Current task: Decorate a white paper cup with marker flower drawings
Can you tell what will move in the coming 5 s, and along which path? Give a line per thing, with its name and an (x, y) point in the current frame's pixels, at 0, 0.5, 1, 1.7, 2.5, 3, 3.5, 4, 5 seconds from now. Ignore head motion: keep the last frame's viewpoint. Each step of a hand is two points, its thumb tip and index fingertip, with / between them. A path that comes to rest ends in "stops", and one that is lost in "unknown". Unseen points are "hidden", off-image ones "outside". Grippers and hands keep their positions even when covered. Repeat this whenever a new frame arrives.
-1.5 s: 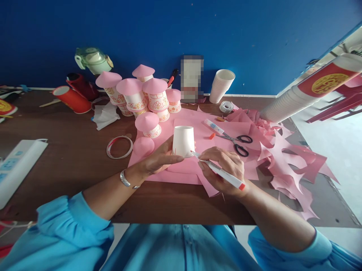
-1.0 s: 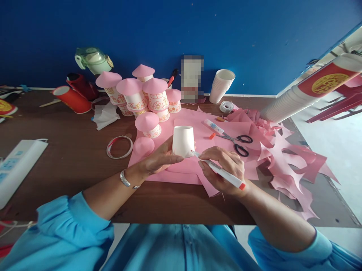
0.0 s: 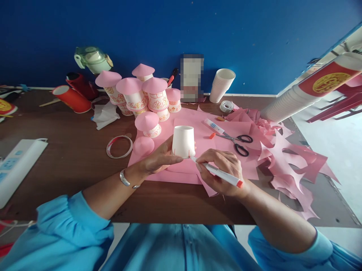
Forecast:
white marker with red end: (217, 172) (217, 158) (207, 164) (221, 175) (214, 176) (214, 175) (215, 162) (215, 170) (216, 174)
left hand: (186, 160)/(193, 142) (182, 155)/(189, 135) (189, 172)/(195, 140) (189, 161)/(192, 142) (192, 163)/(191, 145) (192, 163)/(191, 145) (185, 155)/(191, 135) (188, 158)/(191, 139) (190, 161)/(191, 135)
right hand: (200, 162)/(199, 165) (206, 150)/(202, 144) (197, 158)/(194, 150) (202, 163)/(195, 155) (198, 165)/(196, 165) (198, 166)/(197, 168) (205, 155)/(199, 150) (201, 162)/(196, 155) (200, 164)/(198, 163)

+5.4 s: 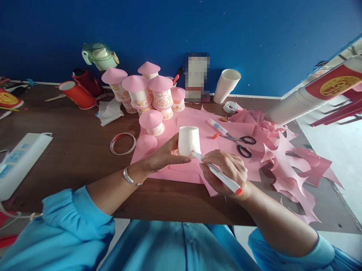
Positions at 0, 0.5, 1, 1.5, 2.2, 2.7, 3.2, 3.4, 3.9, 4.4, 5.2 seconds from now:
white marker with red end: (218, 173) (228, 175) (212, 166) (226, 179) (218, 178) (218, 178) (215, 177) (214, 176) (216, 177) (225, 175) (219, 177)
left hand: (193, 160)/(194, 136) (190, 156)/(195, 136) (189, 156)/(197, 137) (187, 155)/(195, 139) (192, 160)/(194, 140) (191, 158)/(196, 138) (191, 159)/(195, 140) (191, 160)/(194, 138) (191, 159)/(195, 139) (185, 152)/(194, 140) (189, 156)/(198, 138)
right hand: (203, 163)/(202, 164) (210, 162)/(205, 159) (203, 159)/(197, 152) (208, 166)/(204, 164) (203, 165)/(200, 165) (203, 165)/(200, 166) (202, 166)/(199, 165) (202, 165)/(199, 164) (201, 167)/(199, 168) (210, 164)/(204, 159) (203, 168)/(201, 167)

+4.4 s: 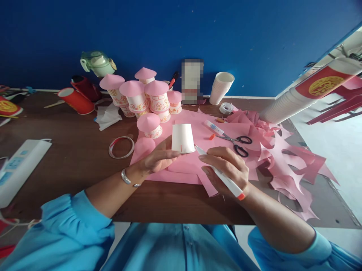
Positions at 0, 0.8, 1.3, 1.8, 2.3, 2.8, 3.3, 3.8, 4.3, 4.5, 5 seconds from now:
white marker with red end: (221, 174) (215, 177) (213, 177) (212, 177) (212, 177) (214, 176) stops
left hand: (182, 154)/(191, 141) (186, 157)/(194, 139) (186, 158)/(193, 139) (185, 159)/(193, 139) (186, 159)/(194, 139) (187, 159)/(192, 141) (188, 160)/(192, 142) stops
right hand: (206, 164)/(200, 159) (199, 169)/(197, 167) (198, 170)/(196, 169) (198, 170)/(195, 169) (198, 169)/(196, 170) (200, 167)/(197, 166) stops

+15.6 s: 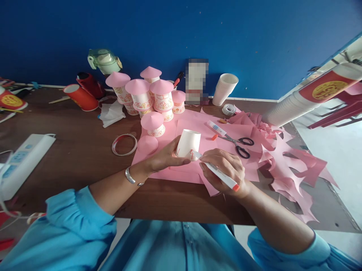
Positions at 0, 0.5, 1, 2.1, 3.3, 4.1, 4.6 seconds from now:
white marker with red end: (216, 171) (218, 169) (218, 170) (219, 170) (220, 168) (225, 174) (218, 175)

